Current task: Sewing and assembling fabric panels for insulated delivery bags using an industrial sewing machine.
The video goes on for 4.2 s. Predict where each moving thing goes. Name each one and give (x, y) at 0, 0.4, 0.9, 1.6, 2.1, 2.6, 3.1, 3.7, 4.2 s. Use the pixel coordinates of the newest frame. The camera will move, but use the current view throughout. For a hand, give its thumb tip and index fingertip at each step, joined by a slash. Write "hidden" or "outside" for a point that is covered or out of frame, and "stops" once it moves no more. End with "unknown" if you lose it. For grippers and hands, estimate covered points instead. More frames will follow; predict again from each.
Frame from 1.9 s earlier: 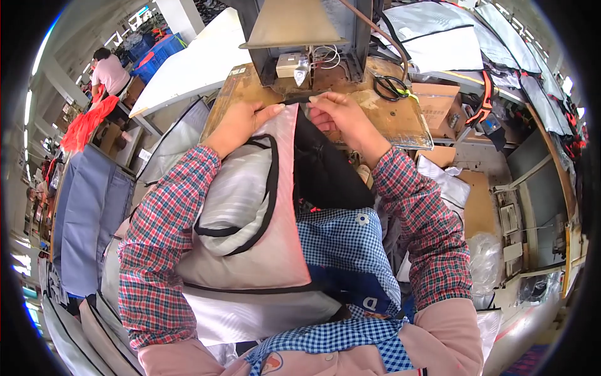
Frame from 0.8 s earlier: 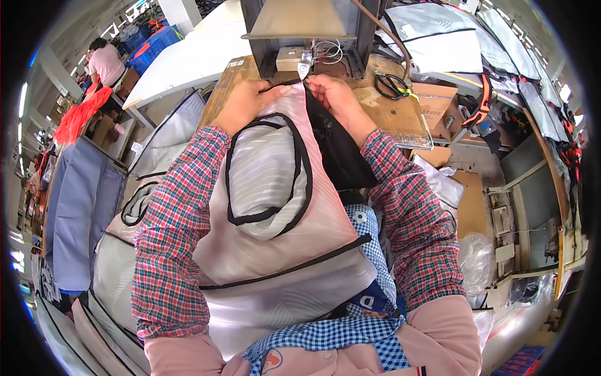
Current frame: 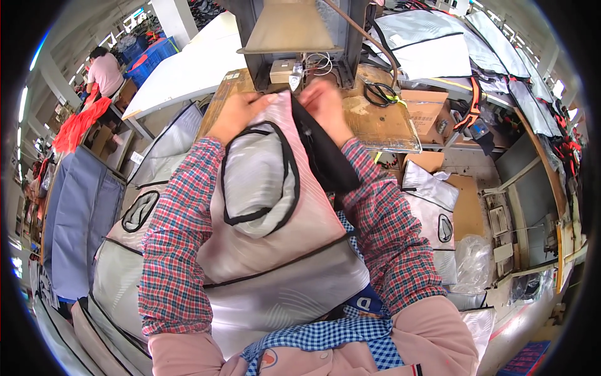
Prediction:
pink and grey insulated bag with black trim: (282, 221) (263, 233) (252, 289) (243, 266) (270, 202) (272, 189) (276, 174) (277, 168) (257, 177)
left hand: (270, 98)/(257, 108) (278, 128)/(264, 138) (273, 274)/(264, 227) (238, 136)/(201, 121) (272, 130)/(242, 123) (279, 127)/(247, 124) (275, 113)/(246, 113) (274, 106)/(249, 107) (240, 105)/(223, 108)
right hand: (315, 75)/(314, 82) (342, 163)/(328, 133) (326, 210)/(315, 196) (317, 298)/(300, 274) (347, 140)/(329, 135) (317, 101)/(311, 109) (304, 94)/(303, 102) (303, 88)/(302, 93) (326, 84)/(322, 92)

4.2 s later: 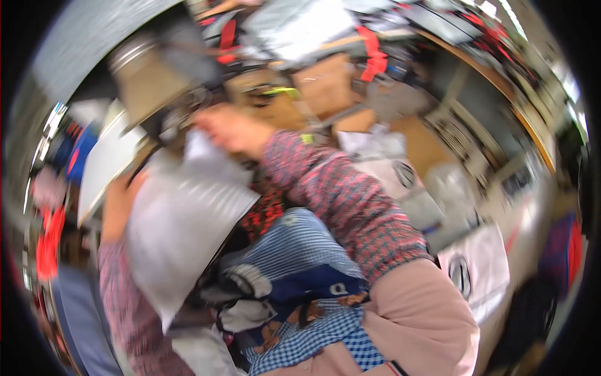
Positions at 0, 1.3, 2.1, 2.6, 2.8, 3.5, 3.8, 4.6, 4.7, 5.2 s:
pink and grey insulated bag with black trim: (183, 226) (391, 266) (374, 274) (311, 276) (276, 287) (320, 274) (314, 257) (273, 226) (272, 226) (261, 218)
left hand: (143, 176)/(135, 182) (325, 283)/(329, 249) (335, 329)/(346, 308) (328, 338)/(343, 323) (256, 302)/(262, 286) (204, 182)/(217, 181) (201, 163)/(210, 168) (175, 141)/(183, 145) (174, 139)/(182, 142) (172, 132)/(178, 137)
right hand: (198, 119)/(199, 127) (420, 225)/(412, 212) (368, 207)/(366, 193) (244, 213)/(258, 212) (236, 225)/(250, 219) (234, 181)/(245, 175) (225, 165)/(240, 165) (193, 135)/(212, 137) (192, 133)/(211, 135) (190, 127)/(209, 131)

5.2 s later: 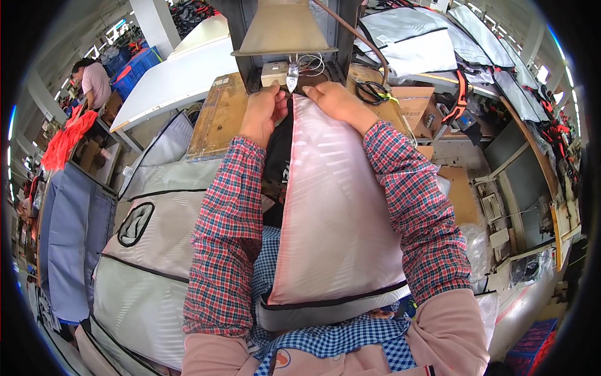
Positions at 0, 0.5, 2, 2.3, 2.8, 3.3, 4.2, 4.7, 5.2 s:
pink and grey insulated bag with black trim: (333, 207) (345, 233) (372, 236) (354, 219) (340, 190) (328, 173) (328, 168) (328, 166) (427, 172)
left hand: (276, 83)/(280, 90) (280, 142)/(275, 118) (330, 221)/(341, 208) (295, 144)/(300, 143) (287, 109)/(293, 118) (286, 95)/(292, 100) (286, 91)/(295, 97) (258, 84)/(262, 90) (243, 168)/(249, 173)
right hand: (306, 87)/(318, 101) (309, 117)/(320, 125) (364, 181)/(379, 157) (341, 168)/(355, 149) (330, 130)/(346, 120) (324, 112)/(340, 109) (323, 105)/(339, 105) (330, 105)/(343, 99) (476, 109)/(473, 105)

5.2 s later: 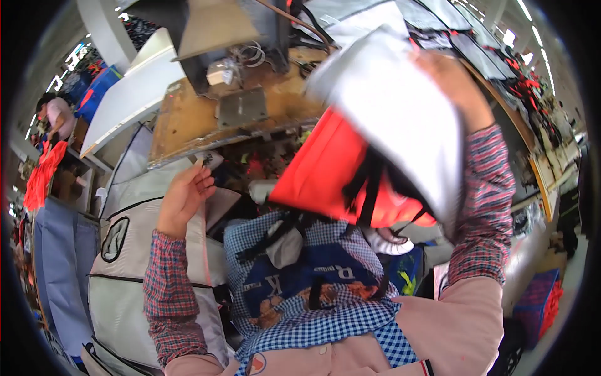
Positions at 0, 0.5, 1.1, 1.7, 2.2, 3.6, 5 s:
pink and grey insulated bag with black trim: (380, 136) (497, 124) (399, 185) (399, 193) (392, 185) stops
pink and grey insulated bag with black trim: (440, 279) (440, 279) (440, 279) (440, 279) (440, 279) (538, 302) (467, 288)
left hand: (195, 162)/(201, 166) (233, 182)/(238, 190) (248, 218)/(243, 223) (252, 242)/(255, 229) (276, 251)/(282, 238) (273, 235)/(278, 223) (259, 250)/(261, 239)

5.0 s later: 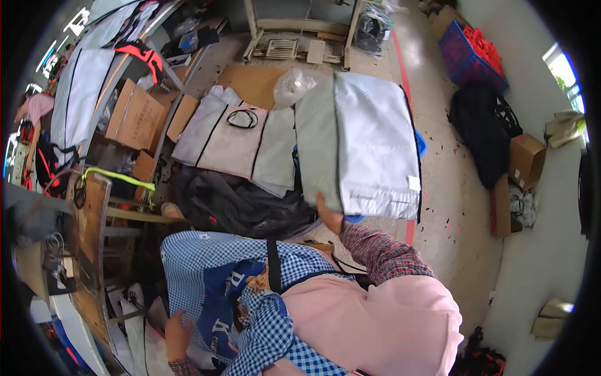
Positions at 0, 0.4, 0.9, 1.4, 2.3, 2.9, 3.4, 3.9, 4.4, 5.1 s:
pink and grey insulated bag with black trim: (362, 146) (413, 101) (367, 145) (309, 154) stops
pink and grey insulated bag with black trim: (157, 364) (157, 364) (157, 364) (157, 364) outside outside outside hidden outside (148, 367)
left hand: (193, 323)/(187, 316) outside unknown
right hand: (314, 205)/(315, 193) (469, 59)/(464, 57) (345, 149)/(351, 147) (351, 166)/(345, 170) (243, 164)/(241, 167) (205, 193)/(207, 196) (149, 297)/(140, 293) (158, 357)/(150, 353) (124, 314)/(123, 313) (86, 268)/(103, 290)

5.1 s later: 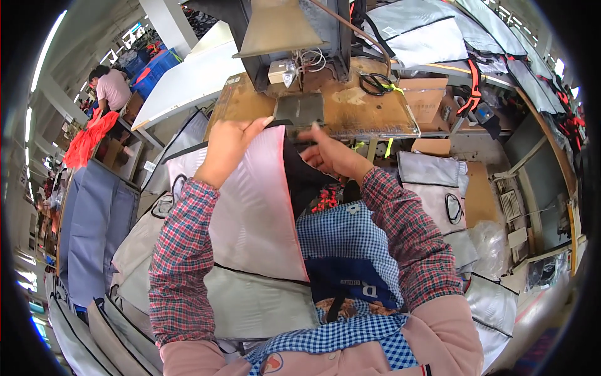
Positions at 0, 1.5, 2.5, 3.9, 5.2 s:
pink and grey insulated bag with black trim: (244, 230) (262, 209) (261, 211) (211, 263) (232, 256)
left hand: (264, 123)/(249, 137) (270, 85)/(260, 99) (262, 86)/(253, 100) (160, 282)/(169, 239) (219, 148)/(208, 145)
right hand: (326, 118)/(299, 141) (294, 87)/(296, 94) (316, 79)/(317, 86) (252, 189)/(249, 170) (301, 252)/(287, 234)

